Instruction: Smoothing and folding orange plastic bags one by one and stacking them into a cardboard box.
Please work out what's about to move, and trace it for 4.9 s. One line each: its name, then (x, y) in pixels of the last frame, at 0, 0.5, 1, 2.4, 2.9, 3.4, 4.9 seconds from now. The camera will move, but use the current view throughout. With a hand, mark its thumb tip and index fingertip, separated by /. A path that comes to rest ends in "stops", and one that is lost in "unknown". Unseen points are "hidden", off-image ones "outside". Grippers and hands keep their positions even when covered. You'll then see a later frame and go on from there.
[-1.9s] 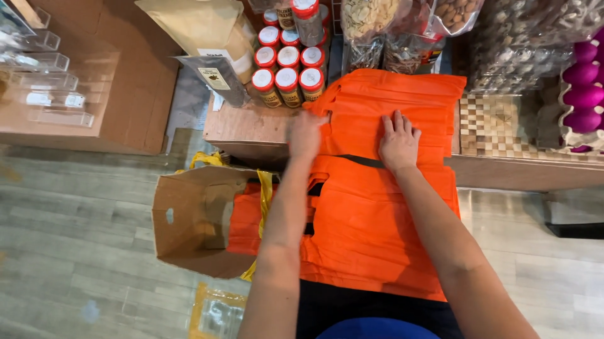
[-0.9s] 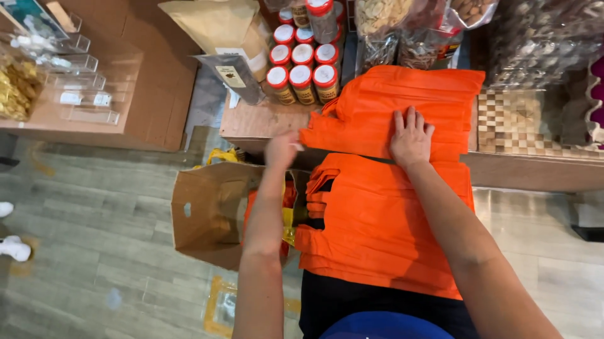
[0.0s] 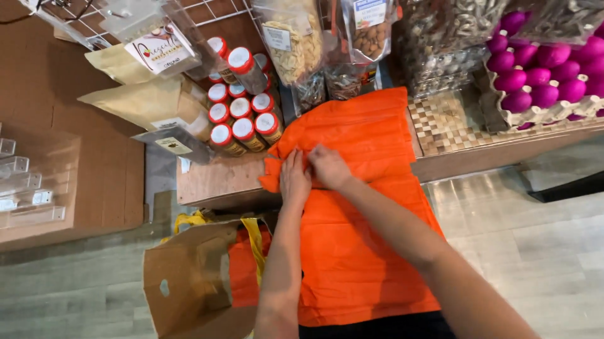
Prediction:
white tissue: (330, 139) (360, 119) hidden (265, 102) (349, 116) (372, 100) (447, 105)
left hand: (309, 170)/(301, 151) (313, 166)/(293, 141) (312, 166)/(292, 146) (318, 163)/(301, 150) (319, 165)/(292, 138) (321, 164)/(291, 137) (306, 137)/(309, 129)
right hand: (313, 166)/(310, 162) (362, 136)/(355, 124) (388, 114)/(385, 113) (276, 130)/(265, 113) (354, 132)/(347, 122) (369, 126)/(368, 106) (386, 115)/(383, 102)

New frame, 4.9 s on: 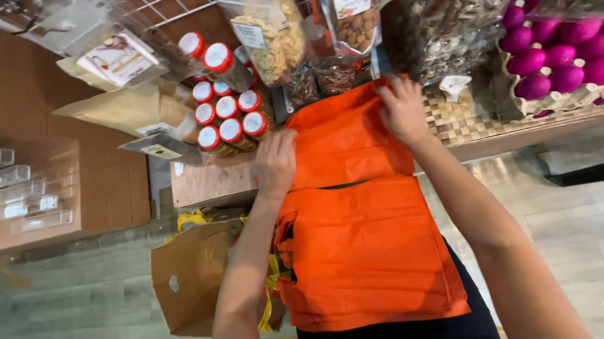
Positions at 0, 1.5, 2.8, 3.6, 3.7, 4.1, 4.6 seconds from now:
orange plastic bag: (344, 137) (350, 140) (302, 220) outside outside outside (420, 326)
left hand: (294, 139)/(297, 129) (305, 123)/(297, 125) (216, 213)/(197, 186) (303, 322)/(296, 304) (298, 326)/(290, 311) (297, 331)/(284, 331) (254, 312)/(263, 289)
right hand: (384, 105)/(379, 91) (384, 85)/(384, 84) (379, 154)/(377, 157) outside outside (336, 332)/(317, 319) outside

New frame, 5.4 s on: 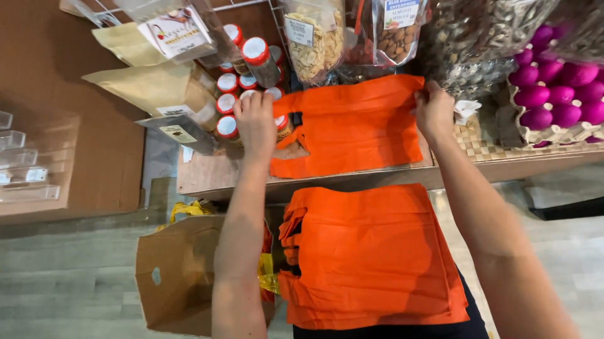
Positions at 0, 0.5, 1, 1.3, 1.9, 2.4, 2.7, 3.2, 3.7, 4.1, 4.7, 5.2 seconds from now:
orange plastic bag: (349, 127) (356, 124) (353, 124) (359, 155) stops
white tissue: (465, 110) (465, 110) (465, 110) (466, 110) (435, 122) (321, 257) (429, 264) (403, 258) (368, 272) (304, 272) (364, 240) (268, 225)
left hand: (273, 101)/(274, 97) (356, 153)/(346, 125) (354, 155)/(343, 130) (289, 159)/(280, 137) (319, 254)/(312, 228) (283, 258)/(300, 231) (309, 259)/(318, 236) (397, 300)/(414, 269) (358, 300)/(364, 269) (304, 298)/(296, 274) (367, 265)/(376, 256) (281, 247)/(267, 229)
right hand: (415, 94)/(420, 94) (417, 99)/(426, 80) (381, 144)/(379, 131) (466, 122)/(474, 105) (443, 126)/(445, 130) (317, 281)/(311, 275) (421, 292)/(409, 277) (406, 312)/(396, 310) (406, 275)/(400, 254) stops

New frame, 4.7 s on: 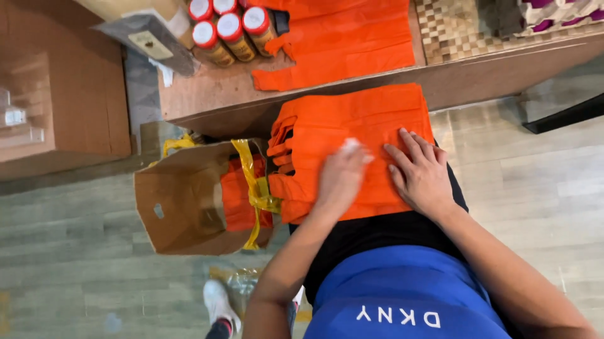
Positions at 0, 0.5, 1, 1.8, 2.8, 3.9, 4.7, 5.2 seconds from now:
white tissue: (352, 147) (254, 136) (324, 123) (339, 93) (254, 93) (417, 111) (369, 88) (396, 80)
left hand: (354, 160)/(362, 150) (267, 148)/(250, 129) (315, 135)/(327, 119) (320, 102)/(333, 81) (258, 111)/(267, 108) (319, 134)/(297, 113) stops
right hand: (391, 165)/(387, 146) (390, 164)/(385, 145) (391, 164)/(386, 145) (391, 164)/(387, 145) (388, 155)/(382, 135) (423, 117)/(433, 109) (379, 93)/(385, 81) (400, 86)/(413, 76)

